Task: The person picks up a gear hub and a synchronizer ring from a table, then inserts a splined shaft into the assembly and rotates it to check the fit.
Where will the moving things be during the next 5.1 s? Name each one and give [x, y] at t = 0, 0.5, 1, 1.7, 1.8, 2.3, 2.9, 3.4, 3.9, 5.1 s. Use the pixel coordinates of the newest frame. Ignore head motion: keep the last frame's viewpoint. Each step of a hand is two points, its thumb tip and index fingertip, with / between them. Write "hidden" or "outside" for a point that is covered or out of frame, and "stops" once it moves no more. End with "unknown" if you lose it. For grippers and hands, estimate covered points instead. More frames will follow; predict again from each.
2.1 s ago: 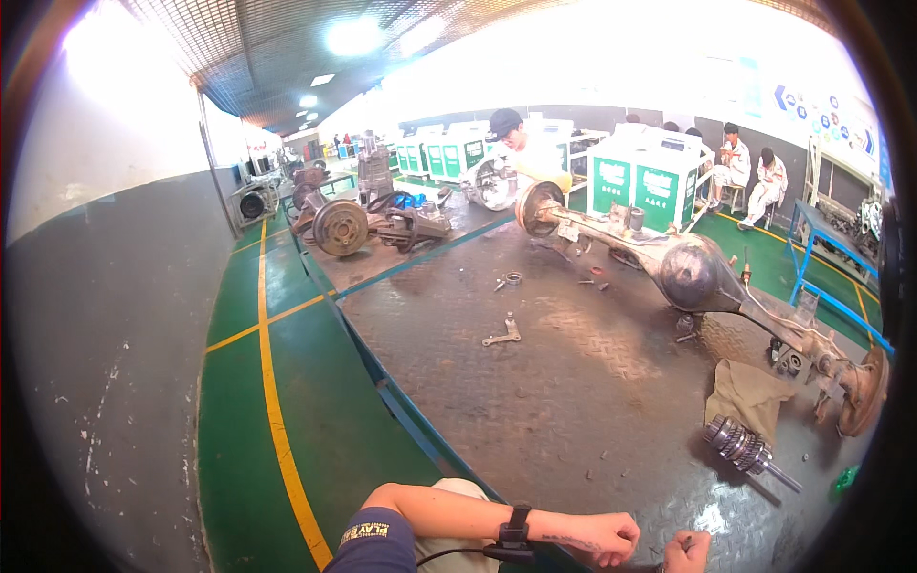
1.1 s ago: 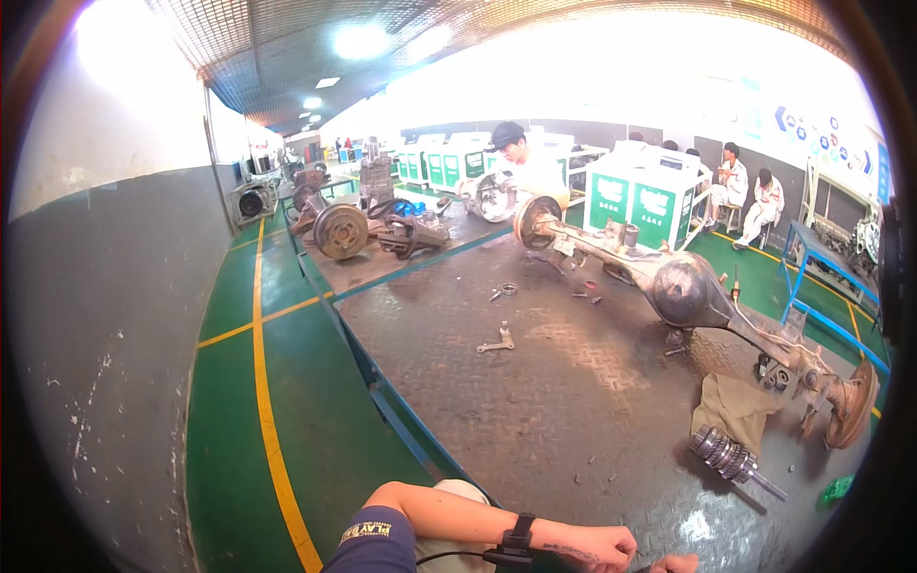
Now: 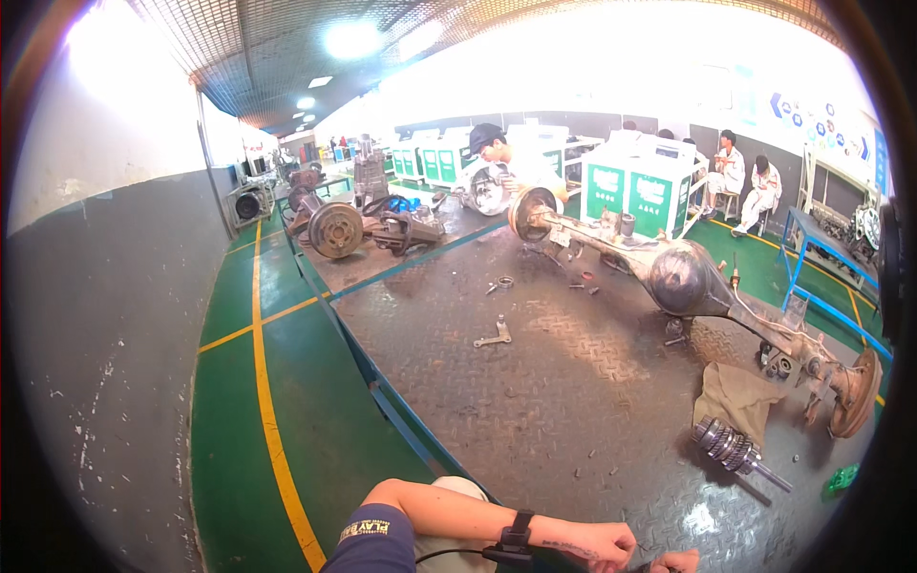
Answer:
right hand: [651, 566]/outside [651, 559]/[656, 572] [651, 558]/[661, 571] outside outside [688, 568]/outside [708, 539]/[703, 556] [667, 537]/[667, 548] [657, 566]/outside [713, 542]/[707, 564]

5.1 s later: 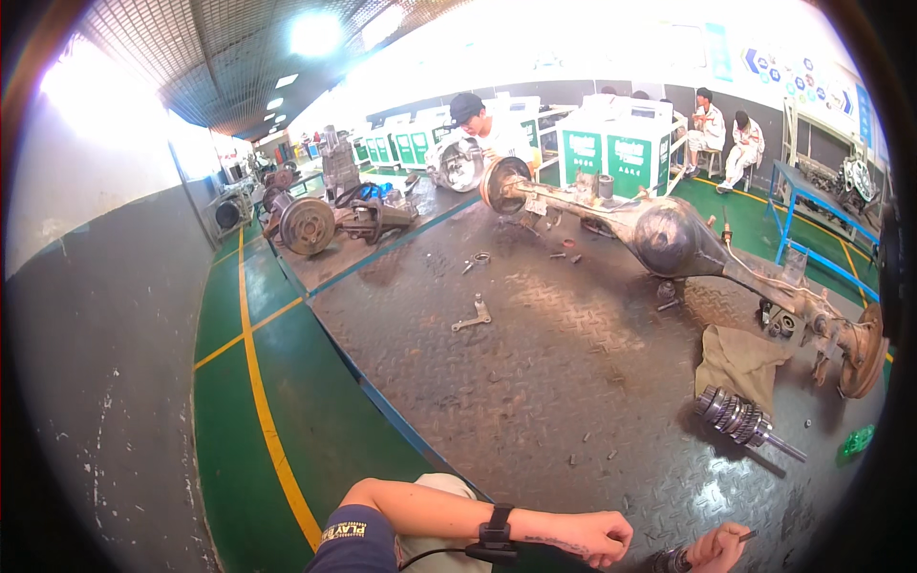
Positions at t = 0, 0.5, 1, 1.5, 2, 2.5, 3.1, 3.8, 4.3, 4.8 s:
short splined transmission shaft with gears: [682, 559] [676, 553] [672, 555] [663, 564] [674, 564] [683, 555] [678, 553] [667, 561] [681, 561] [683, 551]
right hand: [726, 528]/[720, 551] [704, 513]/[704, 525] [666, 536]/[673, 556] [662, 570]/outside [693, 571]/outside [724, 522]/[720, 546] [711, 517]/[715, 516] [656, 550]/[662, 563] [698, 566]/outside [714, 525]/[712, 540]

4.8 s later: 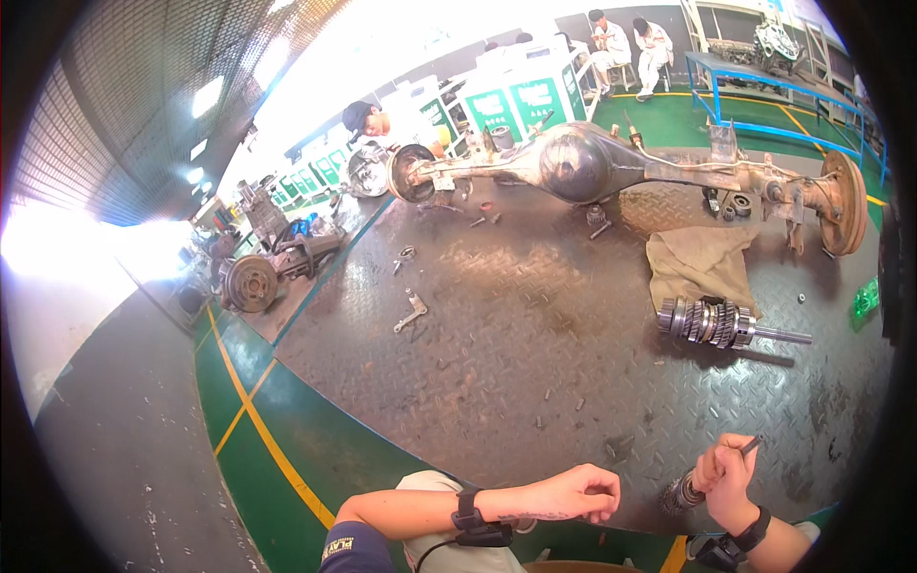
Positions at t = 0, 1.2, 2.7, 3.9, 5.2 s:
short splined transmission shaft with gears: [692, 487] [670, 524] [680, 480] [689, 488] [678, 495]
right hand: [718, 451]/[723, 466] [656, 509]/[675, 517] [687, 449]/[707, 466] [729, 479]/[733, 498] [689, 515]/[703, 524]

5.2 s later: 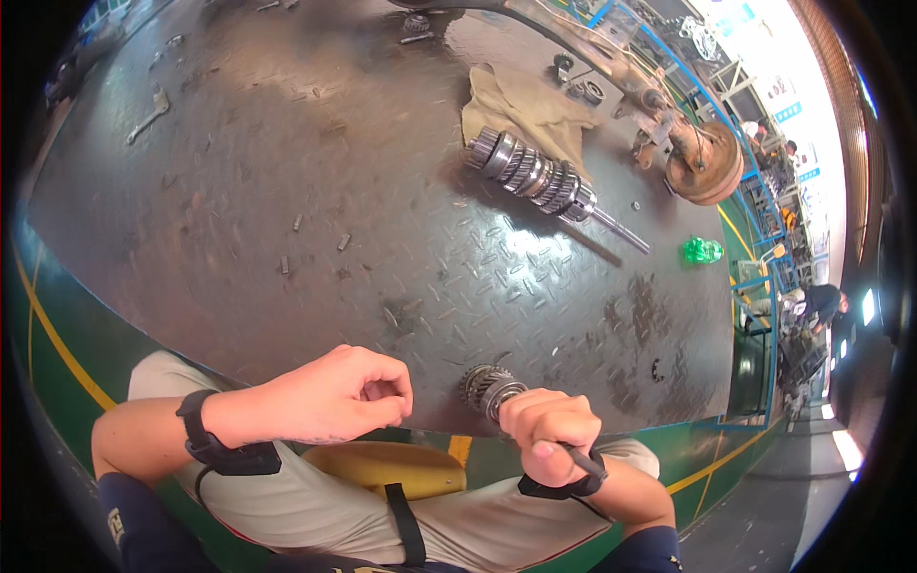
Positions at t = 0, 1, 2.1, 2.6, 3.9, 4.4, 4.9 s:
short splined transmission shaft with gears: [509, 404] [489, 381] [492, 405] [504, 401] [490, 391] [496, 410] [510, 389]
right hand: [537, 441]/[547, 445] [506, 345]/[536, 372] [498, 445]/[522, 453] [562, 424]/[564, 433] [490, 377]/[503, 397] [521, 428]/[527, 435] [565, 357]/[566, 380]

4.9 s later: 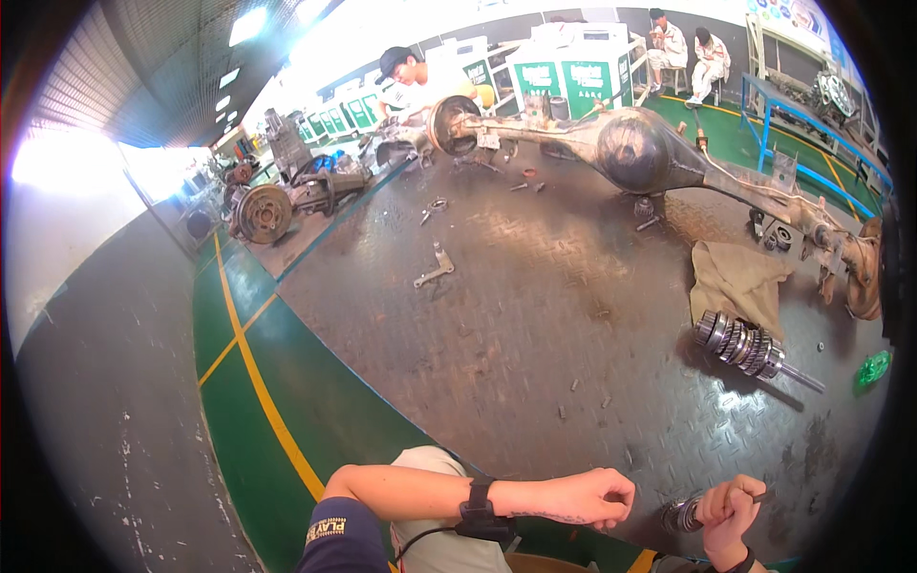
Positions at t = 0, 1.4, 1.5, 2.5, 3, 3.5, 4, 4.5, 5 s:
short splined transmission shaft with gears: [693, 511] [680, 504] [680, 504] [697, 508] [699, 503] [704, 505] [695, 522] [662, 503] [705, 516]
left hand: [624, 511]/[616, 518] [621, 513]/[614, 519] [621, 513]/[614, 520] [611, 514]/[608, 522] [606, 511]/[603, 516] [599, 501]/[597, 511] [604, 502]/[605, 512] [609, 508]/[607, 518] [593, 502]/[591, 512]
right hand: [737, 486]/[734, 505] [676, 480]/[685, 498] [676, 482]/[685, 501] [745, 480]/[739, 506] [708, 472]/[717, 496] [708, 475]/[709, 495] [688, 538]/[688, 544] [656, 511]/[667, 517] [723, 495]/[705, 518]

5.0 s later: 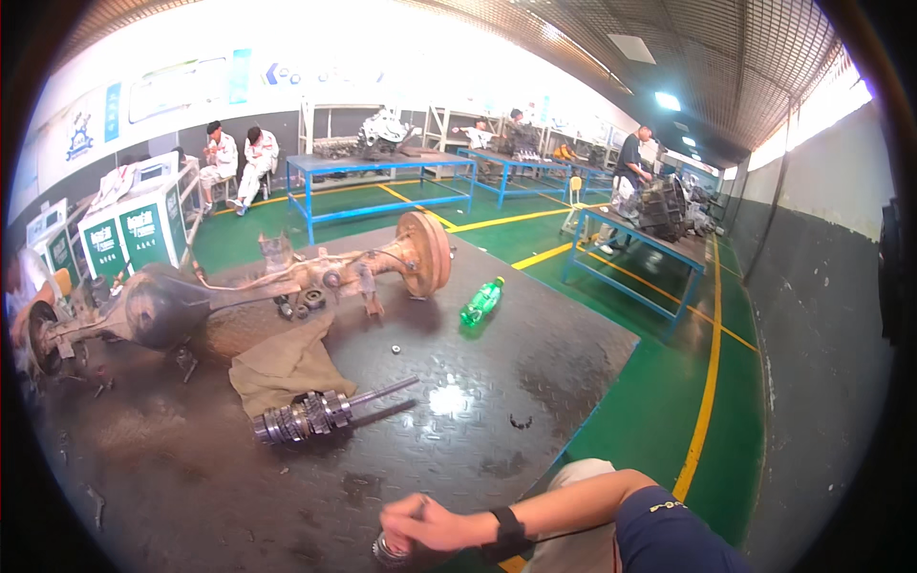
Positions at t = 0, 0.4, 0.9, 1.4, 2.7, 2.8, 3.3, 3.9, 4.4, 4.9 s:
short splined transmission shaft with gears: [396, 541] [337, 559] [391, 548] [390, 542] [388, 543] [390, 546] [389, 557] outside [388, 543] [370, 570]
right hand: [382, 523]/[401, 540] [330, 560]/[356, 562] [375, 534]/[399, 551] [369, 532]/[398, 547] [366, 519]/[396, 531] [377, 523]/[406, 536] [386, 545]/[412, 561] outside [362, 521]/[391, 533] [347, 568]/[375, 568]

